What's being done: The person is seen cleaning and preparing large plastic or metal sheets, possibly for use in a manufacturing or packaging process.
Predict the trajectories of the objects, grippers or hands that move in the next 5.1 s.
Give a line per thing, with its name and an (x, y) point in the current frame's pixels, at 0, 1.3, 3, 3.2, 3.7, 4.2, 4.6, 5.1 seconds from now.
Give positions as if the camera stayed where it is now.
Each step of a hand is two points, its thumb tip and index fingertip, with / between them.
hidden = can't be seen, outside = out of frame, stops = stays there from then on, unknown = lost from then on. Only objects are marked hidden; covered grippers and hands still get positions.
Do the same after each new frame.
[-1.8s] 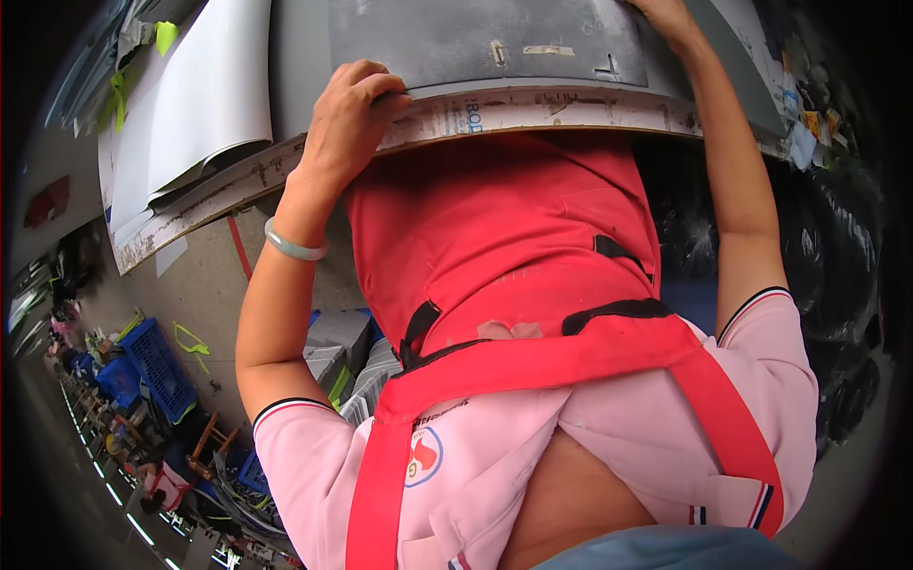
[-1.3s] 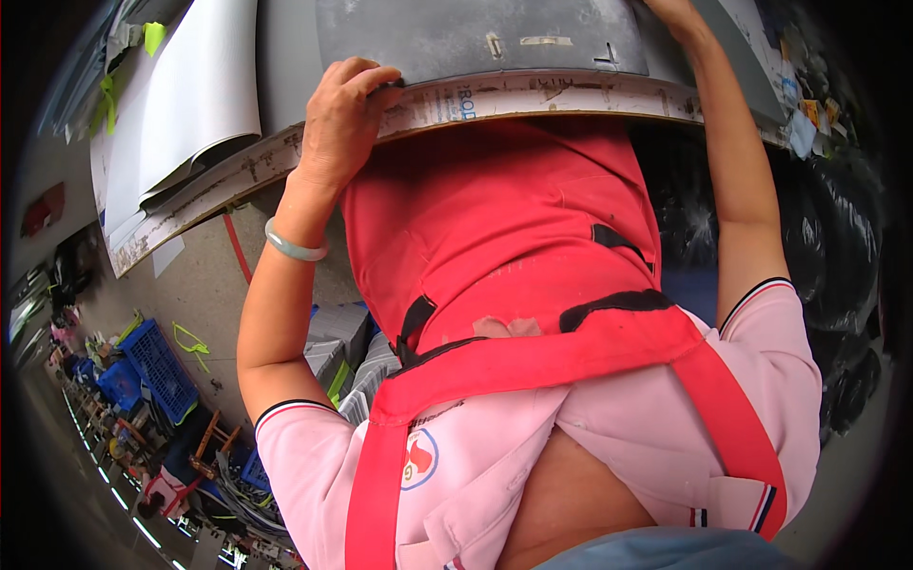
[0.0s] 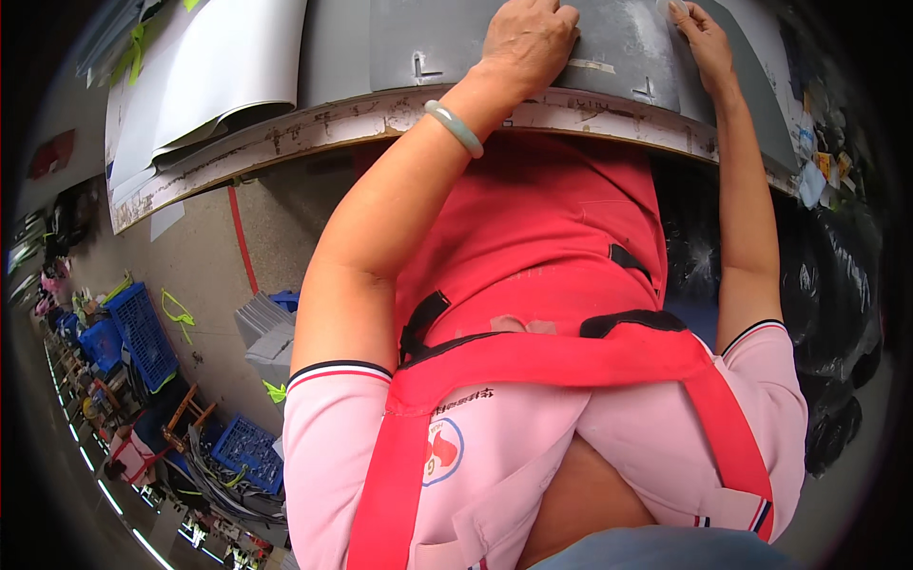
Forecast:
round white chalk: (673, 9) (640, 54) outside outside outside outside (420, 63) (416, 64)
left hand: (574, 33)/(562, 29) (538, 26)/(534, 15) (548, 36)/(549, 9) (554, 35)/(555, 6) (556, 33)/(554, 6) (560, 38)/(552, 18) (562, 33)/(557, 5) (564, 26)/outside
right hand: (674, 9)/(667, 8) (635, 48)/(634, 41) outside outside outside outside (410, 53)/(417, 49) (414, 71)/(415, 61)

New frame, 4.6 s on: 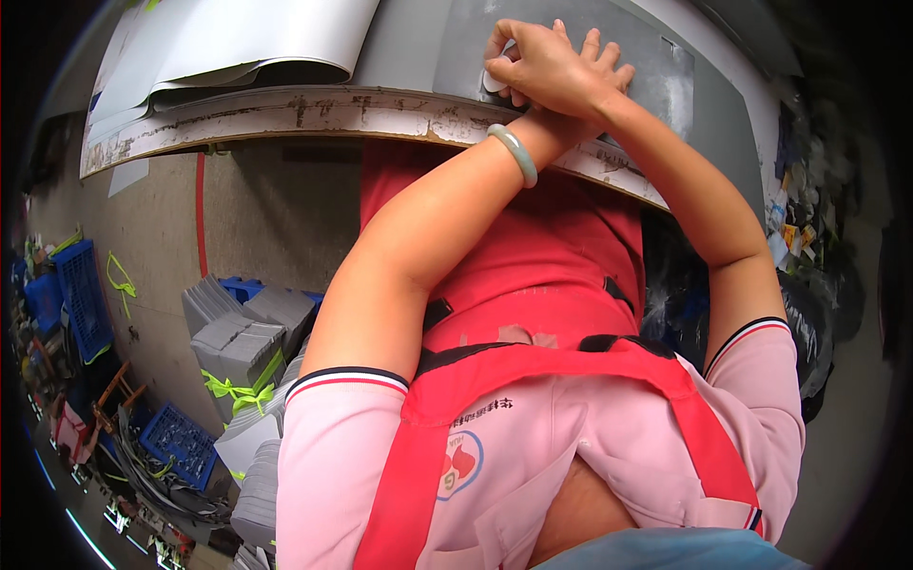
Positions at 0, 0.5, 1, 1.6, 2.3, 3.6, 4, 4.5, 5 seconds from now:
grey template with corner slots: (573, 57) (573, 57) (573, 57) (574, 67) (577, 46) (660, 70) (623, 64) (623, 77) (575, 71)
round white chalk: (495, 77) (492, 77) (556, 38) (687, 81) hidden (743, 157) (725, 128) (729, 127) hidden
long grey sheet with white backing: (405, 40) (405, 40) (405, 40) (405, 40) (434, 49) outside (253, 18) (275, 10) outside
left hand: (621, 95)/(625, 68) (622, 88)/(625, 62) (624, 87)/(624, 63) (623, 86)/(637, 68) (560, 123)/(565, 105) unknown
right hand: (491, 64)/(496, 62) (489, 82)/(489, 72) (578, 58)/(574, 45) (696, 81)/(686, 76) (713, 76)/(686, 56) (743, 153)/(725, 129) (731, 135)/(711, 114) (724, 123)/(705, 107) (671, 74)/(669, 75)

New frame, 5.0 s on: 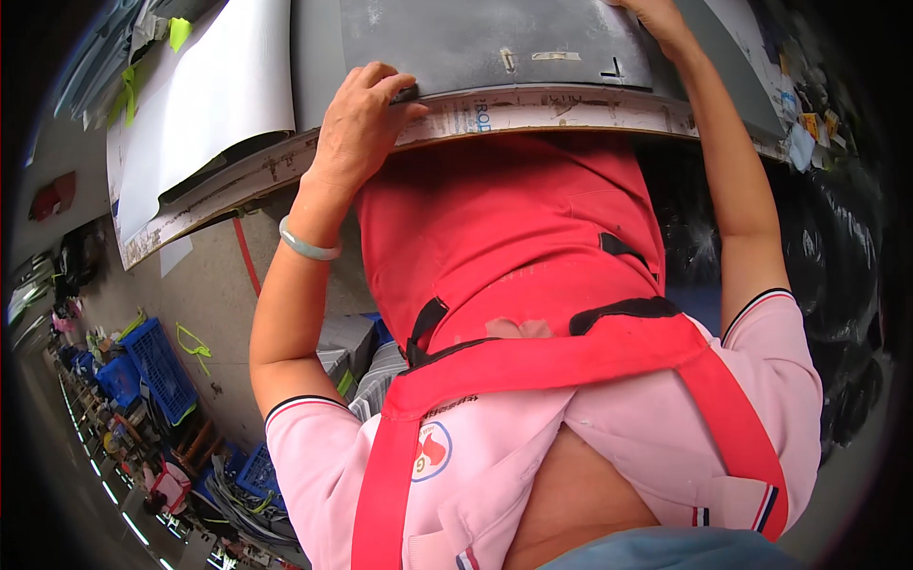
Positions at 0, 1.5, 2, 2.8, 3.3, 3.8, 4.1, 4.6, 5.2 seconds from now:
round white chalk: hidden hidden hidden hidden hidden (639, 24) (617, 70) (630, 68) outside
left hand: (412, 103)/(407, 82) (397, 107)/(398, 93) (397, 106)/(400, 92) (400, 103)/(401, 90) (415, 95)/(407, 88) (519, 26)/(511, 26) (522, 21)/(521, 7) (524, 21)/(522, 7) (517, 35)/(520, 10)
right hand: outside (607, 1)/(611, 7) (605, 1)/(608, 2) outside outside (633, 23)/(627, 28) (618, 75)/(615, 67) (622, 62)/(627, 55) outside

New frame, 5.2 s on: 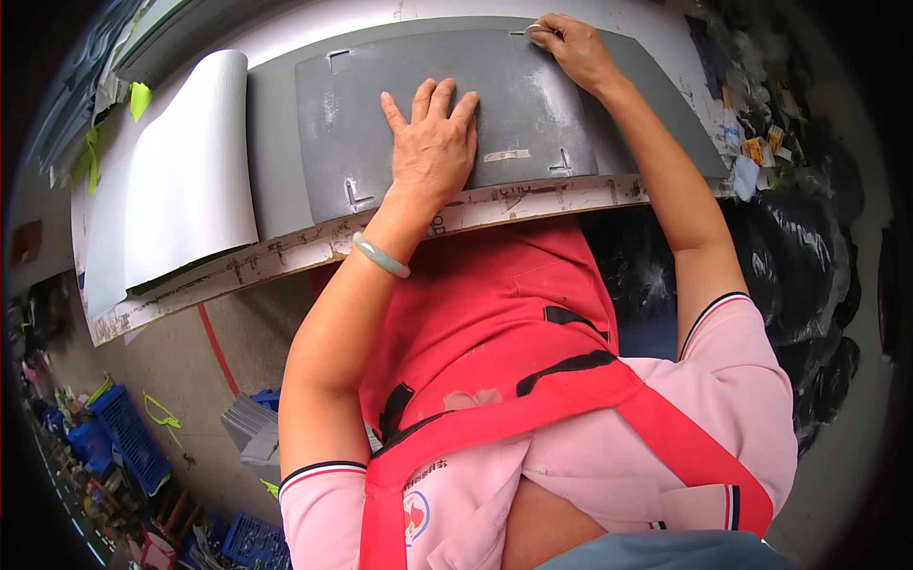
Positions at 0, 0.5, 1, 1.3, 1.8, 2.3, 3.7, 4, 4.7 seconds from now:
grey template with corner slots: (445, 111) (445, 111) (445, 111) (445, 111) (445, 111) (445, 111) (445, 111) (445, 111) (476, 88)
round white chalk: (536, 31) (534, 20) (504, 7) (362, 32) (349, 36) (356, 96) (557, 53) (560, 47) (616, 56)
left hand: (467, 120)/(470, 92) (464, 119)/(468, 93) (474, 117)/(475, 91) (477, 119)/(477, 90) (480, 116)/(476, 90) (483, 117)/(477, 102) (482, 107)/(472, 90) (474, 110)/(468, 92) (541, 196)/(553, 181)
right hand: (531, 31)/(536, 29) (534, 18)/(537, 22) (500, 5)/(500, 7) (353, 38)/(357, 32) (344, 31)/(344, 29) (343, 95)/(350, 90) (546, 49)/(551, 49) (559, 41)/(554, 45) (641, 43)/(609, 30)

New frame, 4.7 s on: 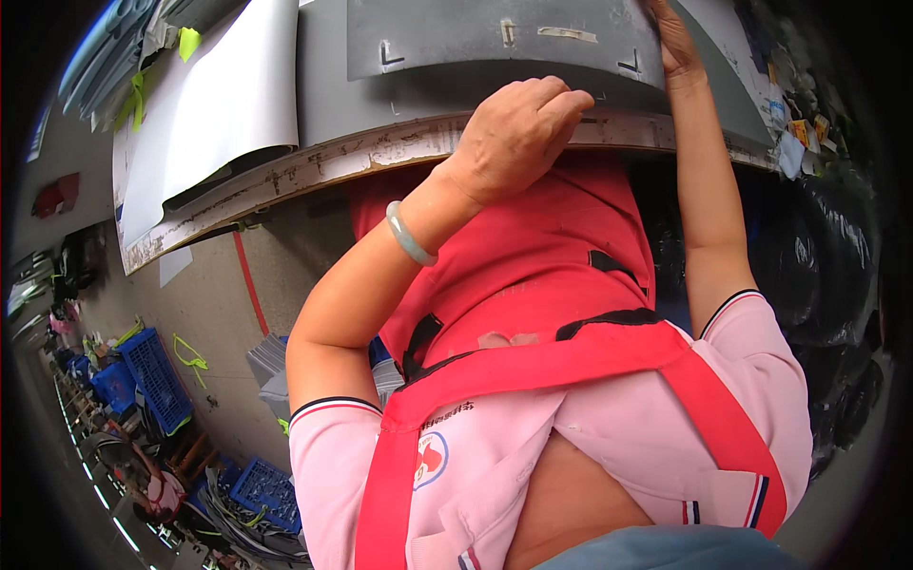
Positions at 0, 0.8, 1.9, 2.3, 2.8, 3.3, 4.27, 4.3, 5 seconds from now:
grey template with corner slots: (506, 21) (514, 34) (516, 47) (514, 42) (537, 6) (521, 47) (517, 29) (538, 35) (482, 58)
round white chalk: (646, 6) hidden hidden hidden hidden (657, 41) (655, 32) (675, 42) (582, 22)
long grey sheet with white backing: (328, 78) (328, 78) (328, 78) (328, 78) (388, 84) (326, 66) (211, 122) (248, 104) (232, 108)
left hand: (573, 122)/(583, 105) (430, 99)/(445, 85) (452, 110)/(451, 98) (433, 120)/(455, 100) (635, 86)/(648, 72) outside (166, 202)/(156, 220) (172, 198)/(157, 220) (444, 118)/(441, 96)
right hand: outside outside (644, 2)/outside (633, 1)/outside (684, 5)/outside (667, 44)/(643, 28) (677, 44)/(658, 32) (681, 47)/(661, 34) (583, 16)/(583, 19)

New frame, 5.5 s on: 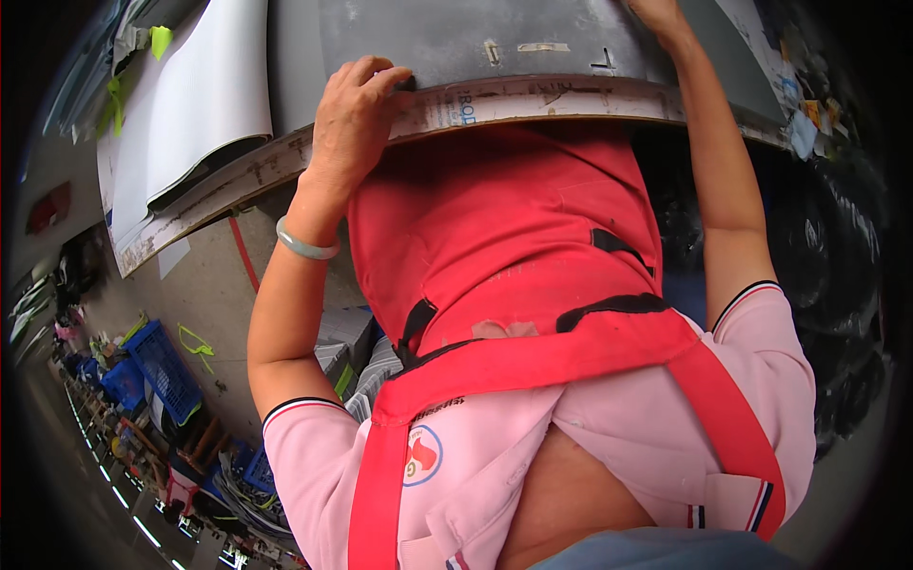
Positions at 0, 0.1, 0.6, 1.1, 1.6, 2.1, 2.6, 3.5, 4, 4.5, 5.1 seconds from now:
grey template with corner slots: (478, 26) (475, 29) (480, 25) (473, 21) (456, 29) (471, 20) stops
round white chalk: hidden hidden hidden hidden outside (609, 57) (623, 54) outside outside outside outside
left hand: (398, 95)/(406, 70) (395, 96)/(404, 73) (404, 93)/(404, 80) (405, 92)/(400, 81) (518, 16)/(508, 15) unknown
right hand: outside outside outside outside outside (613, 61)/(607, 51) (615, 50)/(618, 41) outside outside outside outside

